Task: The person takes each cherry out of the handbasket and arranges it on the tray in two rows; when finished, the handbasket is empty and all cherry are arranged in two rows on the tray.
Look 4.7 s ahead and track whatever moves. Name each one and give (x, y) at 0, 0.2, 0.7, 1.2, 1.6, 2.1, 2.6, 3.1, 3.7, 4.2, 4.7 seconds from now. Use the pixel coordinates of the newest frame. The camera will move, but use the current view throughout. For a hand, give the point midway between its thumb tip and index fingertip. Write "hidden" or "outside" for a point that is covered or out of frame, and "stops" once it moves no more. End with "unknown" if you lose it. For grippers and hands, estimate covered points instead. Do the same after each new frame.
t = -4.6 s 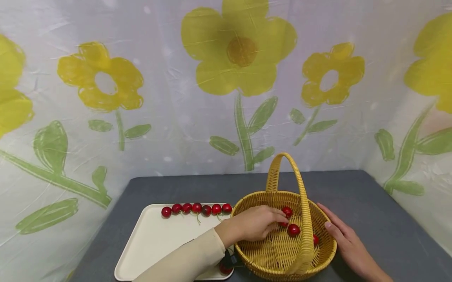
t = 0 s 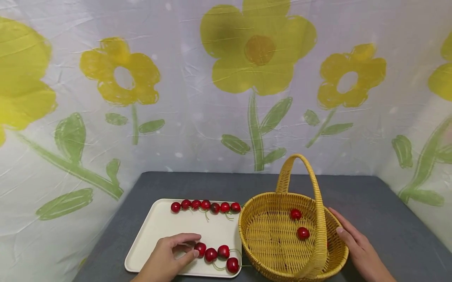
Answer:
red cherry: (303, 233) (303, 233) (303, 233) (303, 233) (302, 235) (301, 230) (301, 224) (281, 216) (210, 224) (186, 249) (184, 255)
left hand: (196, 243) (194, 236) (232, 213) (301, 206) (306, 228) (290, 238) (300, 228) (281, 216) (212, 222) (188, 249) (187, 253)

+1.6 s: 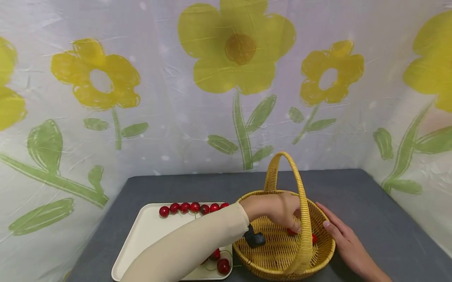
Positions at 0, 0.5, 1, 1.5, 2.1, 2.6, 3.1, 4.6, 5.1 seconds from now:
red cherry: (292, 231) (291, 226) (290, 221) (270, 214) (199, 227) (176, 254) (174, 261) hidden hidden
left hand: (295, 224) (280, 235) (289, 224) (269, 214) (200, 225) (177, 254) (176, 258) (238, 222) (266, 212)

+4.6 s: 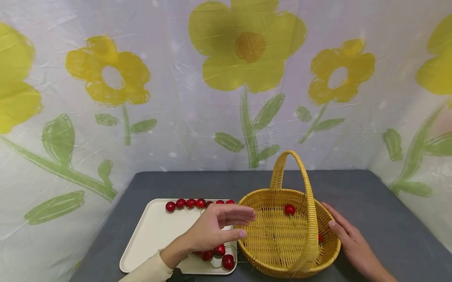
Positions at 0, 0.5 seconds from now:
left hand: (243, 219) (271, 210)

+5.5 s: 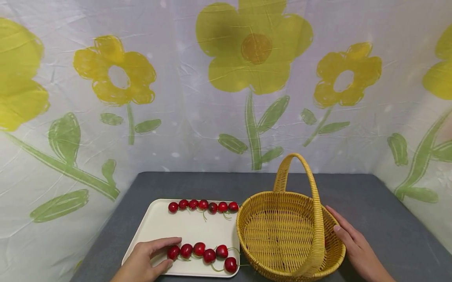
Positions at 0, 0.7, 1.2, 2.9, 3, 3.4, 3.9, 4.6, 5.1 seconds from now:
red cherry: (325, 243) (325, 243) (325, 243) hidden hidden (304, 228) (265, 222) (178, 229) (162, 240)
left hand: (176, 250) (210, 225) (286, 209) (307, 241) (307, 238) (298, 229) (264, 222) (178, 228) (164, 237)

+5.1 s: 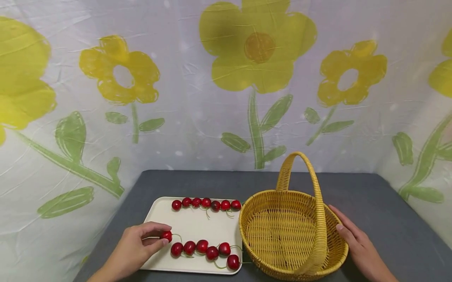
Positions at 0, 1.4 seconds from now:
left hand: (168, 235) (171, 245)

